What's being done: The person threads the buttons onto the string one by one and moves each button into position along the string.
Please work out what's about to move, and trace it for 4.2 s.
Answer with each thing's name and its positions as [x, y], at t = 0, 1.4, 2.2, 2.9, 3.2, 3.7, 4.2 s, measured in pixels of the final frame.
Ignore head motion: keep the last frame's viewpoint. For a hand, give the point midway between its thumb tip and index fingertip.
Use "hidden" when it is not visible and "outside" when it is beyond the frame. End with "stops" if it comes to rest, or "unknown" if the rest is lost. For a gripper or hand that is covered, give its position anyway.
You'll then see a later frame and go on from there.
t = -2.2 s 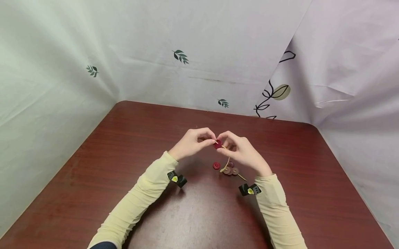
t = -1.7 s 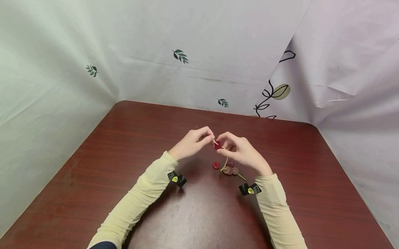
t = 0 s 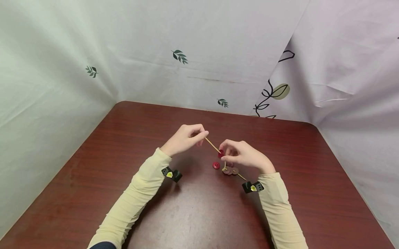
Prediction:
yellow string: [224, 158] [219, 158] [217, 156] [217, 157] [216, 158] [212, 161] [211, 162]
dark red button: [221, 154] [225, 165] [225, 168] stops
left hand: [202, 138] [198, 133] [196, 129] [197, 131] [199, 133] [204, 138] [209, 142]
right hand: [219, 158] [223, 169] [223, 172] [224, 171] [220, 156] [216, 138] [207, 141]

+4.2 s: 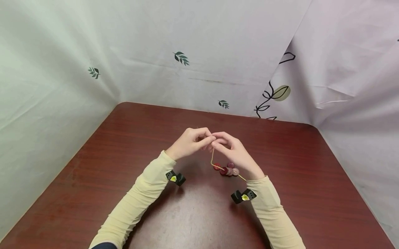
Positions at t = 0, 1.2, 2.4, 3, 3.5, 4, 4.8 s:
yellow string: [212, 163] [228, 161] [231, 162] stops
bright red button: [216, 167] [216, 167] [217, 166] [215, 170] [214, 170] [214, 163] [217, 151]
left hand: [210, 142] [211, 142] [217, 170] [212, 174] [212, 173] [214, 167] [215, 155]
right hand: [208, 141] [221, 142] [223, 148] [221, 151] stops

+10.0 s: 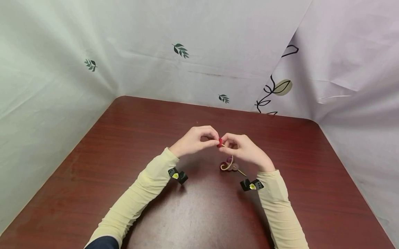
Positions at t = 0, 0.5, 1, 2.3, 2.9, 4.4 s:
yellow string: [231, 163] [231, 163] [231, 163] [228, 162] [224, 161] [220, 156]
bright red button: [221, 142] [220, 141] [221, 142] [220, 146] [219, 149] [219, 154]
left hand: [217, 144] [216, 143] [216, 143] [211, 139] [209, 137] [203, 131]
right hand: [218, 150] [218, 147] [217, 145] [217, 150] [217, 154] [218, 159]

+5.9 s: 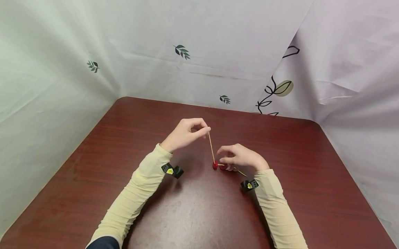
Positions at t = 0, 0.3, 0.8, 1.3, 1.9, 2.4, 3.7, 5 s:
yellow string: [214, 160] [216, 157] [222, 157] [229, 159] [231, 163] [232, 165] [229, 160] [229, 158]
purple button: [232, 162] [232, 162] [232, 162] [232, 162] [232, 162] [233, 162] [215, 137] [221, 139]
left hand: [206, 133] [210, 137] [216, 142] [219, 143] [232, 157] [230, 164] [214, 141] [217, 142]
right hand: [217, 160] [213, 142] [217, 141] [225, 147] [229, 155] [230, 157] [225, 148] [222, 144]

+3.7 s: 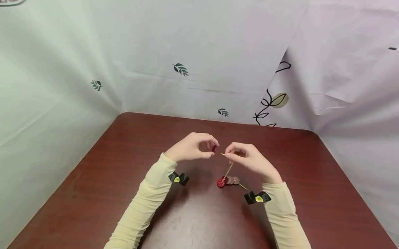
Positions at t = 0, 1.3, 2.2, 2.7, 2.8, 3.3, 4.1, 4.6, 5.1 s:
purple button: [214, 149] [219, 150] [219, 152] [219, 152] [219, 152] [220, 154] [221, 153] [220, 155] [219, 158]

